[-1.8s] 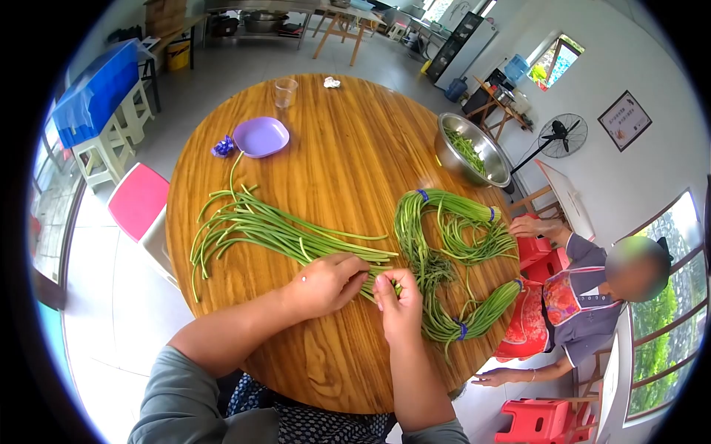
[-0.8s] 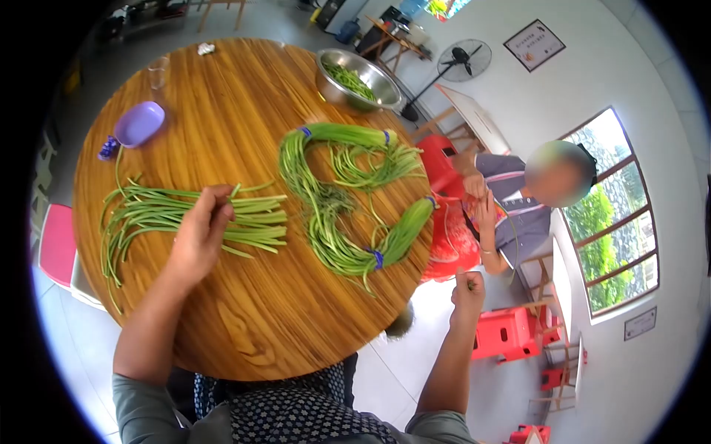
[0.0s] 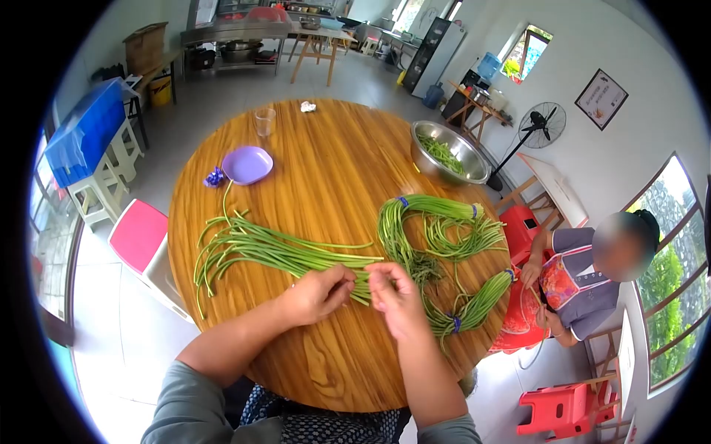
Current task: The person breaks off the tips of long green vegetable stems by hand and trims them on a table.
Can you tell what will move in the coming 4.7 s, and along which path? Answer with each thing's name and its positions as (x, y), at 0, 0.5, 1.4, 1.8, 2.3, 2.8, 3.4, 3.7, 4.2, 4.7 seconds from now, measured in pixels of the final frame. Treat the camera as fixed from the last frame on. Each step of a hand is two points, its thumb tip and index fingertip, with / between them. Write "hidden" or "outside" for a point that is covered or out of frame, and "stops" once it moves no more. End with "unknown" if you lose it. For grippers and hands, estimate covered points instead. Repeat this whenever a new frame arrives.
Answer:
handful of short green stem pieces: hidden (382, 285) (377, 294) (373, 293) (387, 285) (382, 288) (379, 292) (379, 290) (426, 284) hidden
short green stem piece: hidden hidden hidden hidden hidden hidden (358, 270) (356, 272) (308, 226) (343, 255)
left hand: (349, 289)/(348, 282) (350, 288)/(348, 282) (351, 289)/(350, 283) (353, 290)/(351, 286) (354, 285)/(348, 283) (350, 280)/(348, 276) (348, 275)/(344, 269) (351, 279)/(348, 274) (305, 227)/(310, 229) (337, 267)/(344, 255)
right hand: (377, 275)/(373, 274) (364, 278)/(365, 279) (379, 272)/(375, 275) (378, 272)/(372, 276) (364, 280)/(369, 280) (372, 276)/(371, 283) (382, 276)/(370, 277) (370, 284)/(368, 288) (418, 281)/(416, 284) (526, 361)/(525, 358)

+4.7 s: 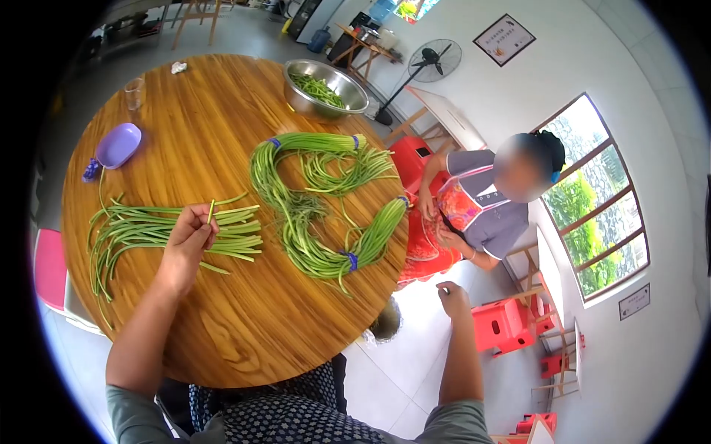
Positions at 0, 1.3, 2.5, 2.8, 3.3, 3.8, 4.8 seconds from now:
handful of short green stem pieces: hidden (253, 251) (274, 235) (252, 244) (266, 244) (259, 254) (440, 257)
short green stem piece: (211, 212) (228, 242) (214, 241) (225, 241) (224, 234) (231, 237) (192, 210)
left hand: (207, 227)/(213, 212) (233, 249)/(233, 249) (227, 245)/(223, 239) (229, 246)/(224, 240) (227, 240)/(223, 235) (228, 243)/(225, 238) (193, 210)/(192, 211)
right hand: (442, 287)/(440, 284) (232, 237)/(239, 240) (250, 229)/(250, 231) (234, 244)/(237, 245) (265, 224)/(259, 216) (253, 233)/(246, 236) (424, 246)/(423, 244)

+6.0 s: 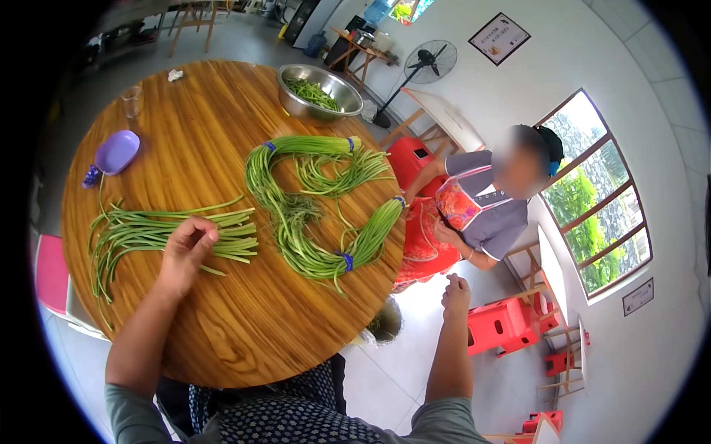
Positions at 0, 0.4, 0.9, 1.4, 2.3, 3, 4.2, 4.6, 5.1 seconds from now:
handful of short green stem pieces: hidden (279, 260) (299, 252) hidden hidden hidden hidden hidden hidden
left hand: (214, 235)/(213, 233) (229, 254)/(230, 234) (218, 242)/(214, 220) (207, 232)/(205, 214) (208, 238)/(207, 228) (209, 242)/(211, 237) (225, 249)/(223, 241) (214, 237)/(212, 231) (230, 255)/(228, 247)
right hand: (447, 276)/(445, 277) (266, 249)/(262, 246) (305, 222)/(296, 227) (346, 74)/(334, 88) (253, 228)/(249, 221) (253, 239)/(246, 224) (248, 228)/(244, 230) (229, 245)/(231, 239) (249, 230)/(247, 229)

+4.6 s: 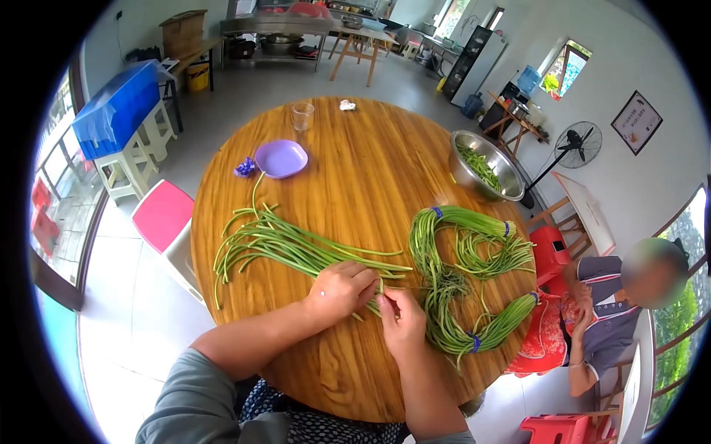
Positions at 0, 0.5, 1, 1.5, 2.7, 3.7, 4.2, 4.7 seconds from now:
handful of short green stem pieces: (381, 286) (381, 287) (382, 287) hidden (402, 304) (411, 303) (411, 297) (421, 298)
left hand: (371, 284)/(371, 278) (382, 306)/(381, 298) (373, 288)/(373, 281) (380, 301)/(382, 294) (377, 300)/(385, 287) (381, 294)/(381, 286) (380, 306)/(381, 299) (381, 291)/(391, 282)
right hand: (383, 296)/(385, 291) (407, 290)/(405, 289) (385, 297)/(386, 290) (401, 293)/(398, 292) (408, 291)/(400, 289) (396, 294)/(398, 294) (401, 294)/(397, 301) (432, 287)/(429, 285)

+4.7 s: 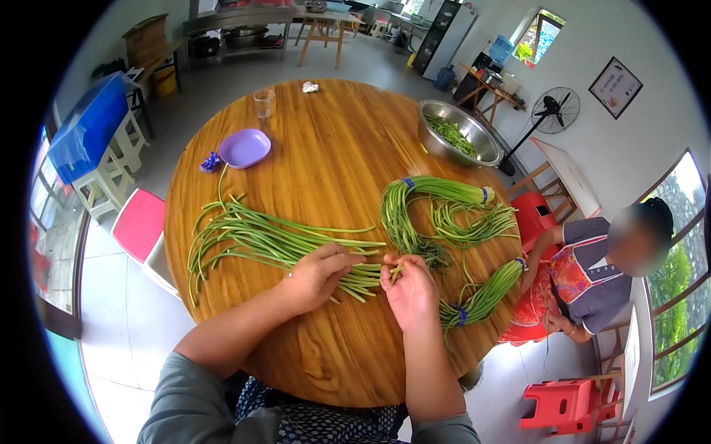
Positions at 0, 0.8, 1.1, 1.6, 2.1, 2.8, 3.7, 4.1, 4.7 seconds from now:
handful of short green stem pieces: (396, 273) hidden hidden (375, 285) (389, 277) (390, 278) (371, 290) (365, 307) (380, 282)
long green garlic scape: (261, 260) (254, 261) (243, 263) (256, 264) stops
short green stem piece: hidden hidden hidden hidden hidden hidden (361, 287) (329, 239) (351, 261)
left hand: (351, 270)/(360, 260) (354, 284)/(355, 275) (348, 271)/(348, 264) (343, 268)/(351, 241) (349, 280)/(355, 267) (354, 272)/(354, 264) (358, 293)/(360, 287) (335, 247)/(333, 243) (349, 268)/(352, 259)
right hand: (406, 261)/(402, 258) (377, 266)/(377, 275) (355, 275)/(359, 281) (387, 264)/(382, 260) (374, 265)/(376, 273) (376, 268)/(376, 274) (380, 267)/(372, 277) (371, 280)/(365, 289) (367, 279)/(369, 278)

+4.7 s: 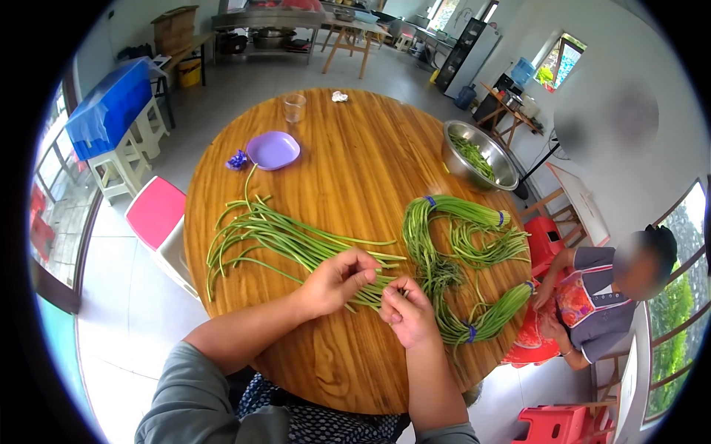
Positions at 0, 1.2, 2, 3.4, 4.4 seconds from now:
short green stem piece: (375, 272) (357, 248) (361, 259) (375, 261) (310, 195)
left hand: (373, 279)/(377, 270) (358, 257)/(358, 249) (361, 272)/(362, 255) (364, 264)/(366, 258) (310, 201)/(313, 197)
right hand: (389, 290)/(391, 290) (547, 364)/(551, 368) (499, 306)/(494, 300) (389, 272)/(387, 274) (414, 304)/(414, 294)

